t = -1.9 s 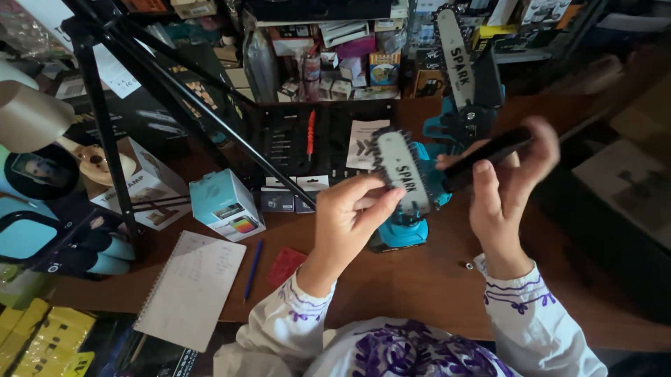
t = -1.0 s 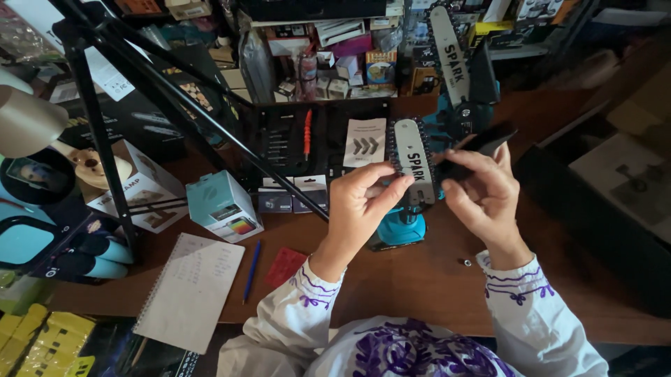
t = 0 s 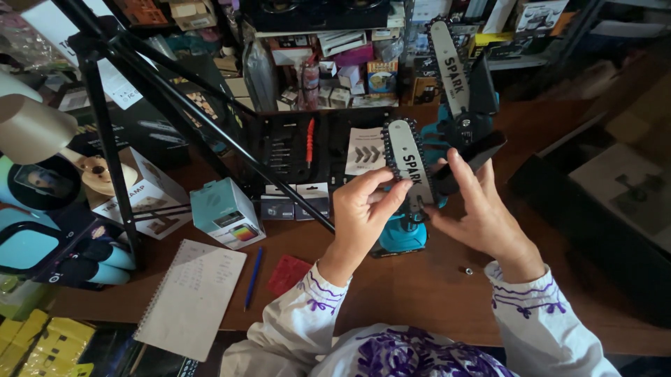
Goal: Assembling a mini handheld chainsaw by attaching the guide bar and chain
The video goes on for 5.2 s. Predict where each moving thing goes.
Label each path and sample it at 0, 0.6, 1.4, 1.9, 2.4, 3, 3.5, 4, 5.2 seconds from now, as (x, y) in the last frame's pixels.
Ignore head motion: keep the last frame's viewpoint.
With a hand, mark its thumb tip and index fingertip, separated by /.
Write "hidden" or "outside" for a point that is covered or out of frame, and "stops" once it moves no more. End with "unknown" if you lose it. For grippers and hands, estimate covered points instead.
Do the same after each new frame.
silver SPARK guide bar with chain: (410, 167) (412, 165) (398, 163) (388, 164) (396, 162) (412, 164) (411, 163) (399, 165) (393, 163)
teal mini chainsaw body with black hinged guard: (416, 213) (414, 212) (411, 204) (409, 200) (409, 204) (407, 205) (406, 205) (407, 203) (410, 201)
left hand: (404, 186)/(397, 177) (408, 185)/(398, 174) (411, 195)/(399, 184) (405, 197)/(392, 188) (416, 190)/(386, 186) (412, 197)/(403, 181) stops
right hand: (431, 210)/(450, 156) (419, 213)/(444, 157) (416, 211)/(438, 157) (418, 210)/(432, 159) (422, 211)/(435, 167) (417, 207)/(428, 165) (419, 204)/(431, 162) (424, 209)/(439, 170) (420, 206)/(432, 164)

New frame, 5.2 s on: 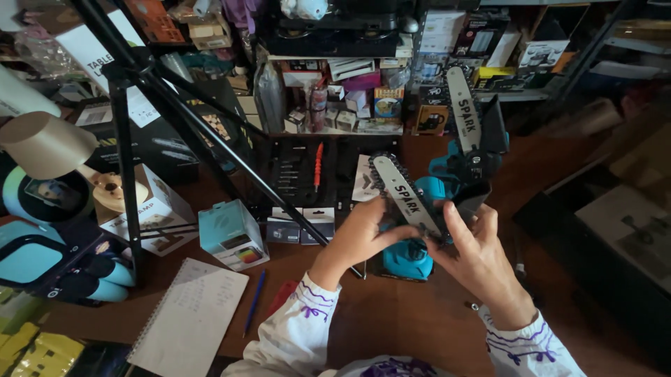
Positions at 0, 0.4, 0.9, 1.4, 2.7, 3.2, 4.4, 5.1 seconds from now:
teal mini chainsaw body with black hinged guard: (420, 235) (417, 234) (415, 235) (417, 235) (415, 236) (417, 234) (428, 222) (428, 222)
left hand: (423, 230)/(406, 209) (413, 205)/(396, 211) (419, 199)/(399, 210) (417, 200)/(399, 207) (415, 203)/(403, 205) (414, 214)/(390, 222) (418, 232)/(400, 212) (416, 241)/(408, 243)
right hand: (430, 239)/(444, 200) (432, 243)/(446, 206) (433, 242)/(448, 206) (432, 243)/(446, 207) (431, 243)/(444, 208) (441, 240)/(449, 205) (438, 252)/(469, 200) (441, 250)/(446, 244)

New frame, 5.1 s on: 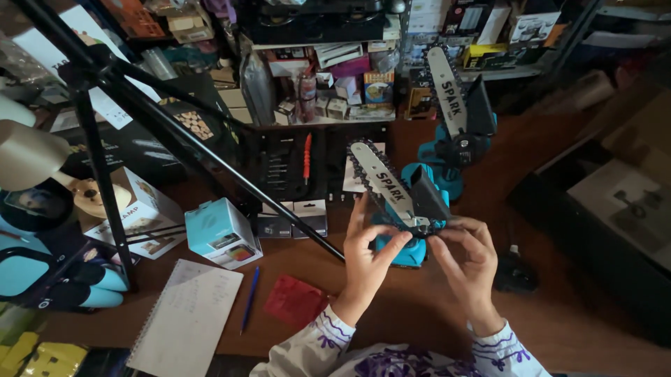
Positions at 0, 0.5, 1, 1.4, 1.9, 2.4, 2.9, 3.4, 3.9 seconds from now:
silver SPARK guide bar with chain: (386, 185) (385, 187) (387, 187) (390, 190) (398, 188) (384, 216) (382, 217) (383, 214) (395, 194)
teal mini chainsaw body with black hinged guard: (419, 213) (419, 213) (419, 213) (419, 213) (419, 213) (419, 213) (419, 213) (419, 213) (415, 231)
left hand: (407, 234)/(400, 236) (411, 238)/(400, 236) (413, 234)/(399, 232) (414, 237)/(400, 234) (414, 235)/(400, 234) (412, 240)/(392, 237) (385, 221)/(361, 219) (383, 213)/(371, 203) (404, 181)/(395, 177)
right hand: (433, 240)/(439, 234) (429, 241)/(438, 236) (427, 239)/(439, 235) (429, 241)/(441, 237) (427, 242)/(439, 239) (431, 244)/(443, 245) (434, 245)/(447, 250) (422, 266)/(429, 258) (432, 234)/(477, 181)

